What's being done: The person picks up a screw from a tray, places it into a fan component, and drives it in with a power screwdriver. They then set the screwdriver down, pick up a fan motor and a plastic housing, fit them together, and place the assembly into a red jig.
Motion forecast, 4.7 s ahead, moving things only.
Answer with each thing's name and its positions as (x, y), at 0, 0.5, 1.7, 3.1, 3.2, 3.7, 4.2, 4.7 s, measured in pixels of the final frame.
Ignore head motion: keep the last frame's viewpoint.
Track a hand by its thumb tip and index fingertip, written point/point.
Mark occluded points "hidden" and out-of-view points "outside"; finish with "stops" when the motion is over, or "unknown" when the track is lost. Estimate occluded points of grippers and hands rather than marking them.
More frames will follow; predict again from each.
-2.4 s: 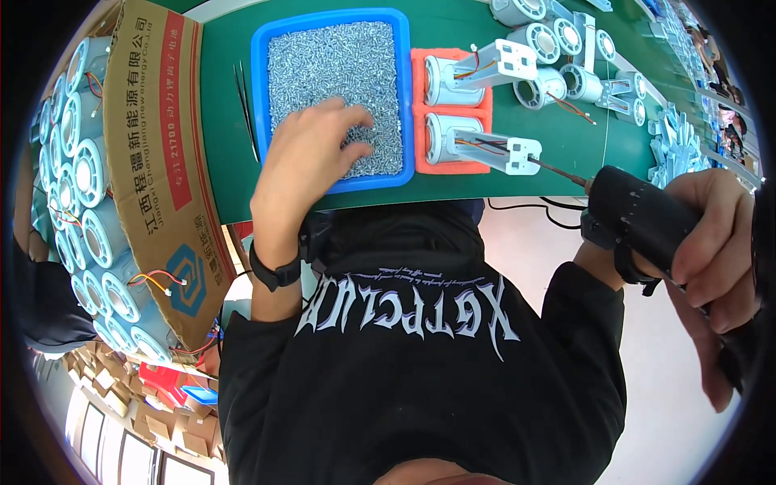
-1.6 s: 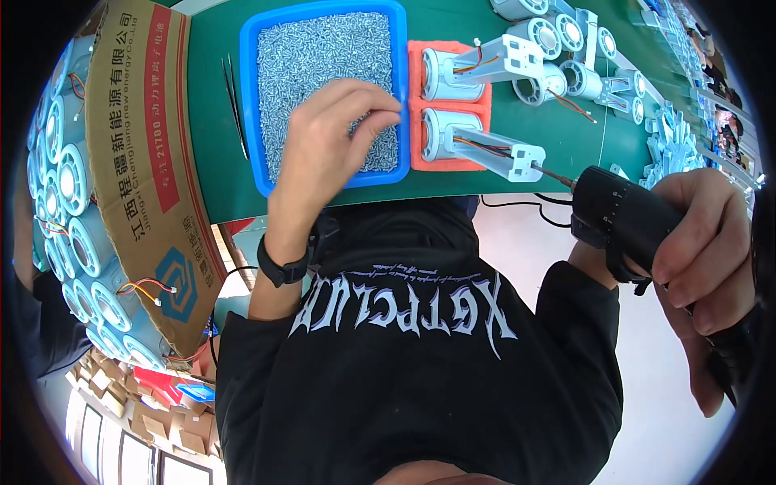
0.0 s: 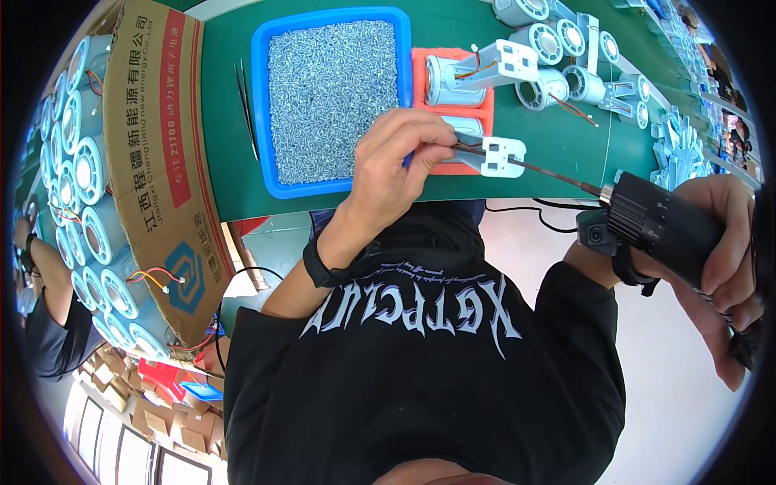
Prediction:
black power screwdriver: hidden (672, 241) (637, 198) (667, 248) (663, 249) (636, 243) (628, 241) (715, 267)
left hand: (447, 150)/(443, 140) (444, 148)/(446, 141) (446, 151)/(443, 142) (453, 166)/(451, 148) (447, 165)/(444, 139) (447, 166)/(462, 128) (447, 165)/(454, 133) (436, 170)/(446, 127)

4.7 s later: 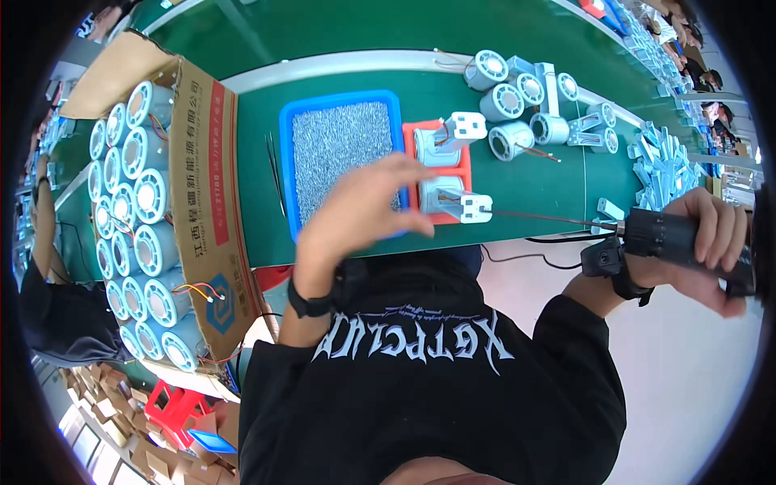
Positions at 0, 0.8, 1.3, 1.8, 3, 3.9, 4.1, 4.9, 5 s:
black power screwdriver: (685, 240) (637, 213) (636, 200) (639, 208) (637, 225) (687, 150) (669, 137) (657, 173) (655, 171)
round light blue fan motor with wires: hidden outside hidden hidden (407, 76) stops
round light blue fan motor with wires: hidden outside outside (193, 2) (446, 72) stops
left hand: (425, 218)/(429, 183) outside (207, 23)/(170, 32) (196, 22)/(176, 15) (348, 158)/(347, 144) (364, 160)/(364, 154) (402, 143)/(403, 133) (441, 156)/(450, 144) (440, 152)/(451, 143)

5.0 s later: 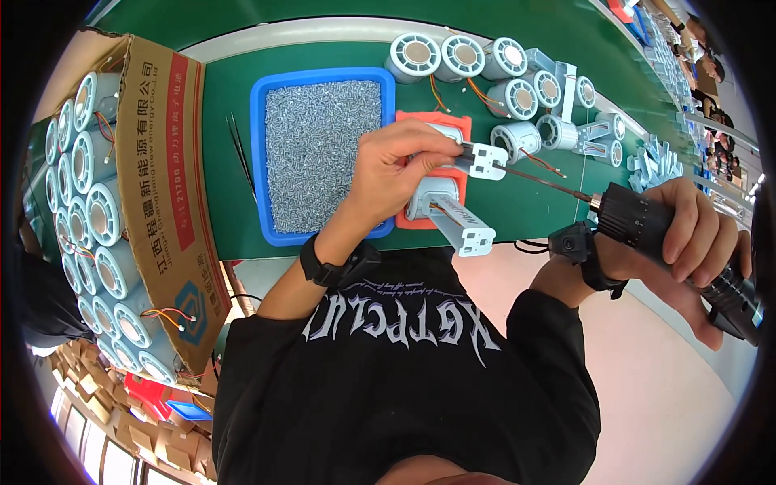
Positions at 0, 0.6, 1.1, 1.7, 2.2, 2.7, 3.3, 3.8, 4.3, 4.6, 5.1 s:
black power screwdriver: (667, 239) (672, 232) (669, 233) (667, 235) (661, 230) (662, 226) (638, 230) (624, 225) (615, 221) (613, 203) (676, 203)
left hand: (439, 154)/(454, 148) (447, 158)/(455, 150) (444, 158)/(452, 143) (436, 156)/(439, 144) (437, 160)/(449, 149) (438, 160)/(449, 146) (387, 141)/(392, 120) (355, 143)/(351, 142) (427, 146)/(430, 135) stops
right hand: (705, 357)/(732, 280) (711, 348)/(743, 269) (703, 356)/(734, 278) (708, 347)/(739, 275) (703, 355)/(719, 285) unknown

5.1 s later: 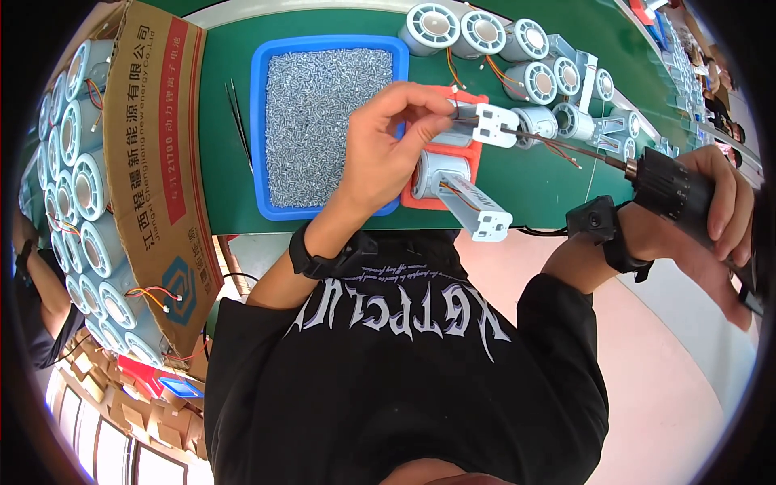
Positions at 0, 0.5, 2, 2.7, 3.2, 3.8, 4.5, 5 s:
black power screwdriver: (697, 206) (687, 202) (646, 215) (642, 201) (648, 187) (671, 194) (671, 215) (669, 219)
left hand: (442, 120)/(447, 113) (439, 124)/(453, 115) (364, 145)/(359, 135) (393, 107)/(391, 100) (442, 116)/(453, 103) (439, 122)/(445, 108) (433, 129)/(449, 123) (433, 132)/(448, 127)

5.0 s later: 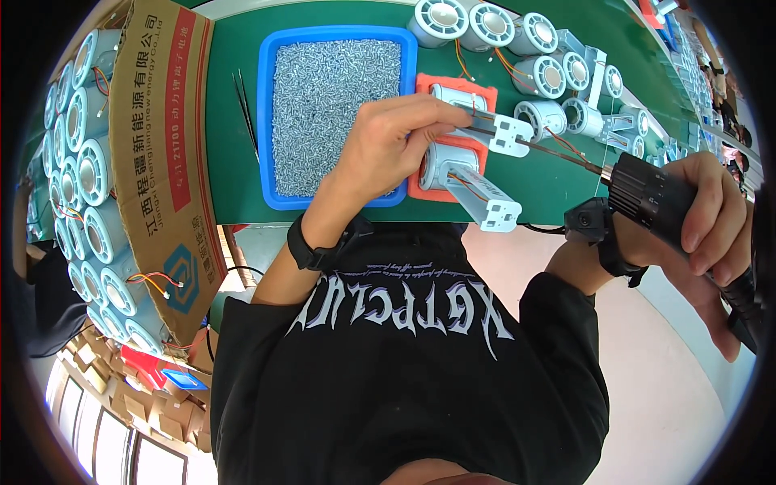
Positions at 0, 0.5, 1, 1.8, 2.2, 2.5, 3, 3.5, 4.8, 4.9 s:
black power screwdriver: (679, 216) (669, 221) (640, 213) (646, 204) (683, 206) (507, 161) (516, 164) (484, 168) (509, 176) (509, 176)
light blue fan motor with handle attached: (467, 182) (467, 182) (467, 182) (467, 182) (467, 182) (464, 149) outside outside hidden hidden
light blue fan motor with handle attached: (481, 122) (481, 125) (477, 123) (477, 128) (487, 115) (471, 107) outside hidden hidden hidden
round light blue fan motor with wires: (438, 21) (438, 21) (438, 21) (438, 21) (438, 21) (438, 21) (438, 21) (438, 21) (448, 34) (473, 90)
round light blue fan motor with wires: (542, 119) (542, 119) (542, 119) (542, 119) (542, 119) (542, 119) (542, 119) (542, 119) (525, 113) (525, 112)
left hand: (442, 124)/(458, 119) (448, 128)/(461, 122) (405, 116)/(412, 87) (445, 137)/(461, 100) (444, 166)/(472, 132) (446, 169)/(457, 131) unknown
right hand: (715, 363)/(717, 282) (699, 383)/(708, 293) (664, 422)/(674, 321) (673, 393)/(715, 318) (712, 209)/(679, 138) (490, 143)/(482, 136) (503, 186)/(528, 145) (477, 195)/(505, 154) (535, 125)/(523, 92) (535, 125)/(529, 91)

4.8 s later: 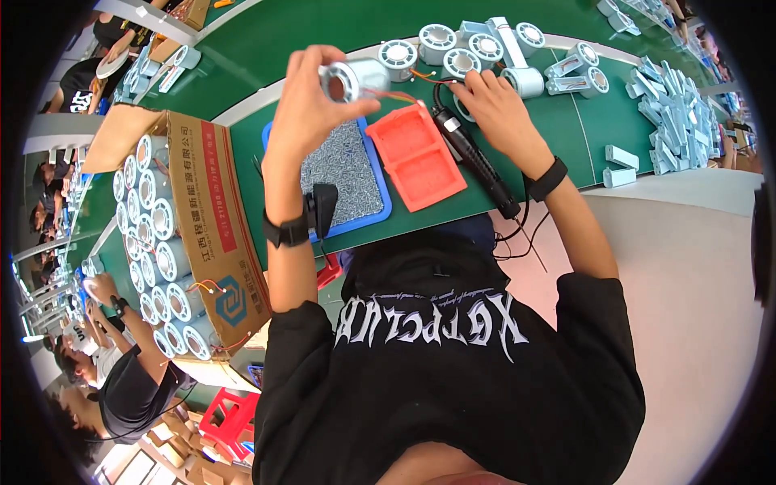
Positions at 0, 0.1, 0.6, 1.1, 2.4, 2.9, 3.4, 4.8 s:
round light blue fan motor with wires: (354, 81) (383, 106) (405, 138) (407, 142) (400, 139) (406, 137) (406, 138) hidden
round light blue fan motor with wires: (470, 107) (470, 106) (429, 183) (427, 185) (413, 181) stops
light blue plastic handle housing: (622, 158) (622, 158) (622, 158) (622, 158) (622, 158) (560, 124) (566, 109) (444, 139)
left hand: (372, 96)/(347, 59) (390, 120)/(366, 83) (408, 155)/(392, 119) (408, 160)/(397, 125) (398, 161)/(393, 126) (401, 143)/(401, 129) (397, 142)/(404, 134) (403, 141)/(407, 134)
right hand: (487, 112)/(458, 91) (487, 112)/(461, 87) (443, 200)/(414, 161) (443, 204)/(423, 172) (549, 133)/(566, 119) (566, 136)/(549, 106) (555, 118)/(556, 94) (418, 172)/(421, 107)

